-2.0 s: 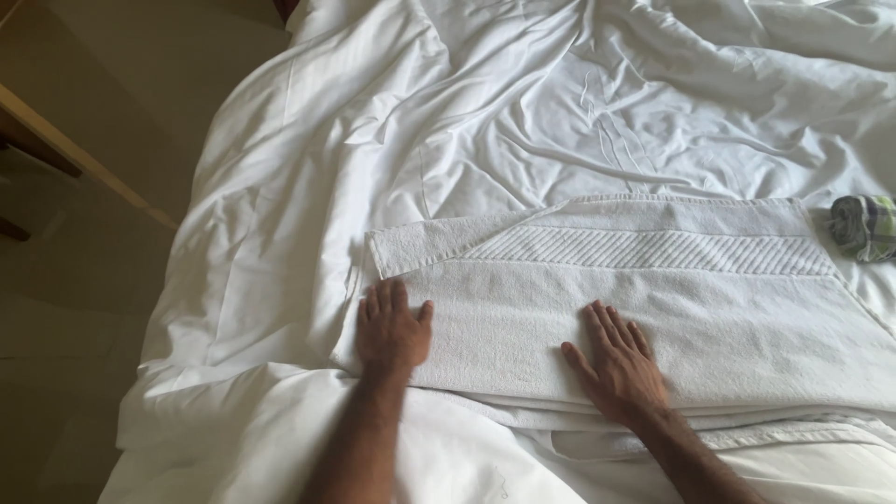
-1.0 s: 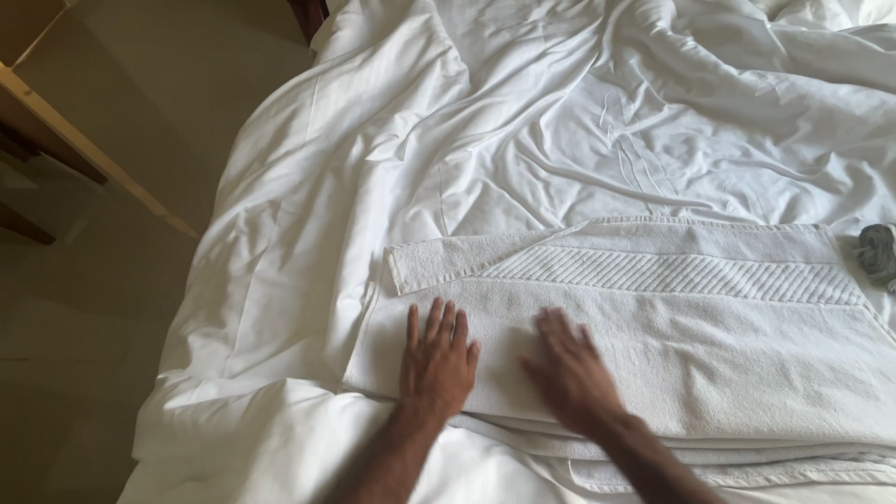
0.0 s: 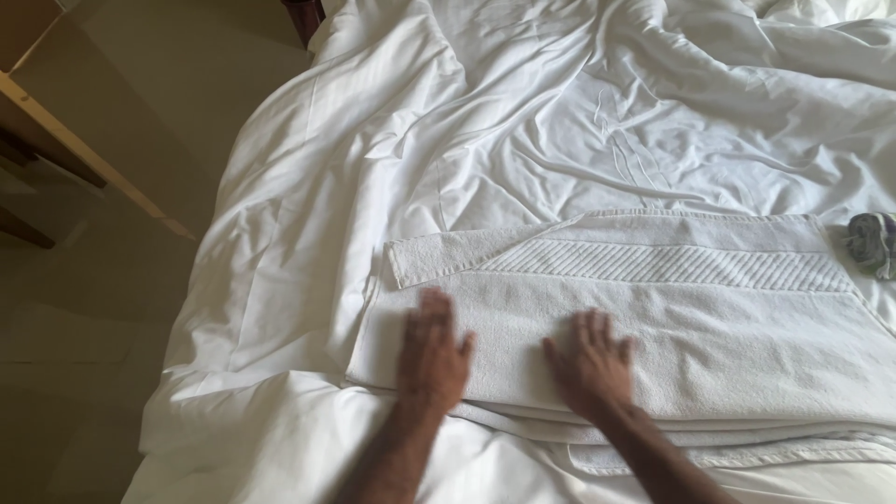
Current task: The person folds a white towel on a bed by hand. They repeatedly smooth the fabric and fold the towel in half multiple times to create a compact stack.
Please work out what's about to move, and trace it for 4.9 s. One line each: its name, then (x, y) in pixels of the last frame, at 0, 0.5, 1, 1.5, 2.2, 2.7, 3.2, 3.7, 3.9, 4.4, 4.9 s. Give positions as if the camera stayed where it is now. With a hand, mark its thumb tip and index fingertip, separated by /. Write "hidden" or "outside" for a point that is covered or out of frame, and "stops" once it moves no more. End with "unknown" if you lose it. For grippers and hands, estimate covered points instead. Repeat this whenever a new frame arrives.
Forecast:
left hand: (472, 331)/(444, 295) (459, 339)/(420, 305) (415, 319)/(369, 298) (527, 359)/(514, 321) (497, 340)/(457, 309) (575, 394)/(564, 342) (543, 384)/(508, 334) (502, 359)/(457, 325) (520, 353)/(477, 313) (622, 348)/(607, 310) (610, 351)/(585, 309)
right hand: (544, 342)/(579, 311) (498, 375)/(507, 325) (527, 382)/(550, 332) (533, 360)/(538, 323) (586, 372)/(621, 333) (579, 402)/(590, 352) (605, 412)/(651, 364) (660, 402)/(726, 368) (671, 388)/(743, 365) (636, 357)/(640, 320) (684, 351)/(725, 317)

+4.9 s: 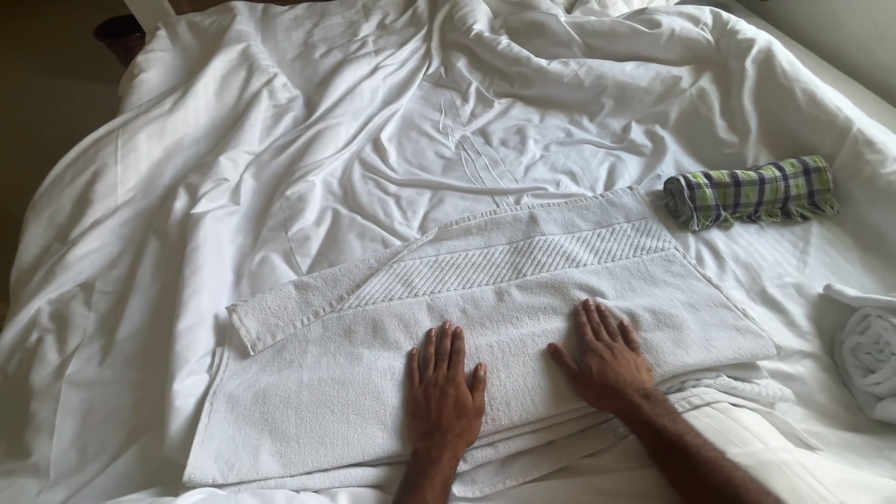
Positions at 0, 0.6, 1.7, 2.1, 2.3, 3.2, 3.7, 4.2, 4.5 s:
left hand: (483, 365)/(455, 328) (491, 357)/(458, 325) (564, 380)/(531, 336) (573, 379)/(536, 335) (580, 350)/(552, 326) (557, 325)/(524, 292) (541, 327)/(499, 294) (541, 328)/(500, 295) (554, 339)/(517, 305)
right hand: (552, 346)/(582, 303) (604, 355)/(614, 306) (653, 330)/(674, 302) (681, 319)/(712, 305) (663, 314)/(665, 288) (629, 317)/(638, 285) (640, 311)/(658, 284) (655, 310)/(660, 285) (673, 310)/(678, 284)

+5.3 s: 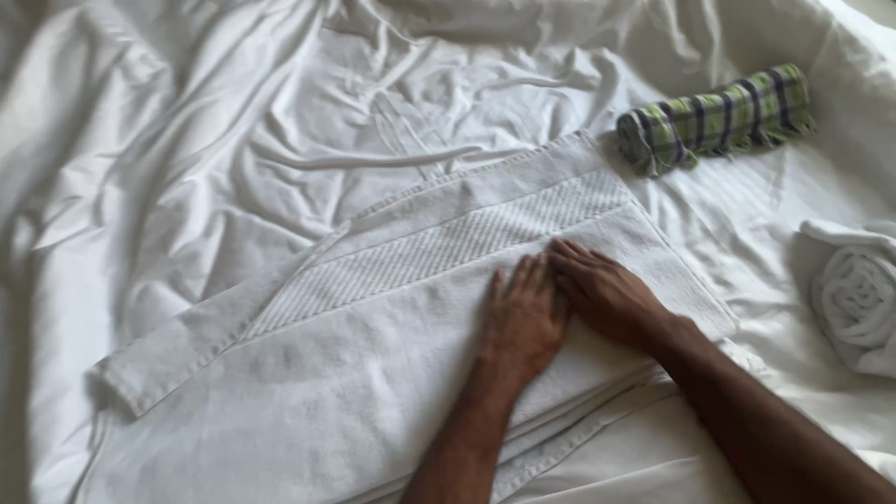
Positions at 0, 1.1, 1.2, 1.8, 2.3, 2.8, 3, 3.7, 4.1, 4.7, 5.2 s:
white towel with ribbed band: (403, 328) (403, 328) (403, 328) (403, 328) (403, 328) (403, 328) (403, 328) (403, 328) (403, 328) (403, 328) (430, 336)
left hand: (567, 301)/(549, 267) (487, 310)/(451, 274) (506, 313)/(478, 273) (468, 330)/(435, 293) (445, 345)/(407, 308) (416, 362)/(372, 329) (439, 373)/(399, 334) (379, 354)/(337, 322) (341, 365)/(295, 336) (301, 372)/(249, 352) (277, 359)/(242, 317)
right hand: (571, 280)/(558, 250) (585, 263)/(622, 220) (557, 283)/(570, 239) (539, 302)/(554, 254) (556, 295)/(583, 247) (560, 294)/(591, 251) (494, 344)/(489, 294) (458, 332)/(470, 279) (474, 336)/(491, 282) (478, 337)/(499, 284) (480, 339)/(500, 286)

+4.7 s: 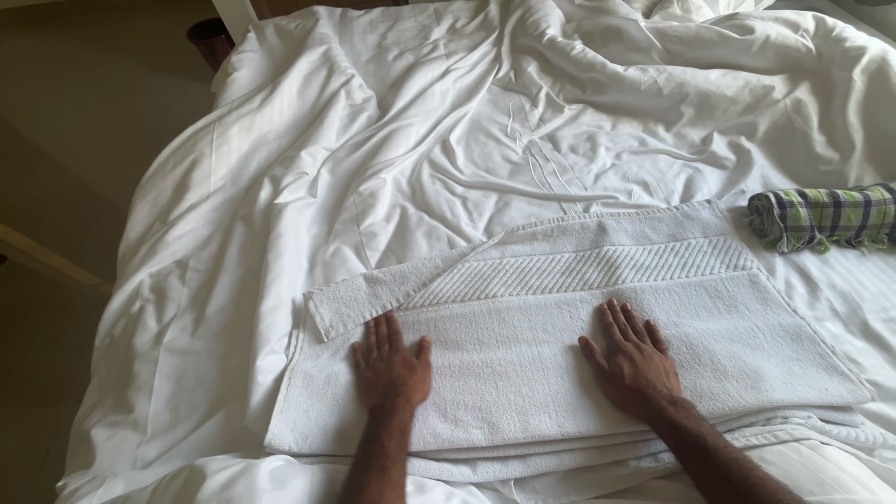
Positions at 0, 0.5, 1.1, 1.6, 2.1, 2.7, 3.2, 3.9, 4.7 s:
white towel with ribbed band: (549, 329) (550, 328) (528, 325) stops
left hand: (427, 337)/(385, 312) (406, 323)/(386, 283) (482, 341)/(477, 306) (429, 334)/(394, 299) (370, 335)/(323, 315) (363, 335)/(309, 318) (507, 354)/(502, 319) (420, 330)/(371, 298) (361, 324)/(311, 302)
right hand: (585, 344)/(609, 303) (586, 345)/(610, 305) (546, 338)/(558, 290) (560, 328)/(578, 285) (583, 330)/(607, 289) (599, 329)/(628, 286) (517, 346)/(514, 306) (554, 330)/(575, 285) (639, 310)/(647, 274)

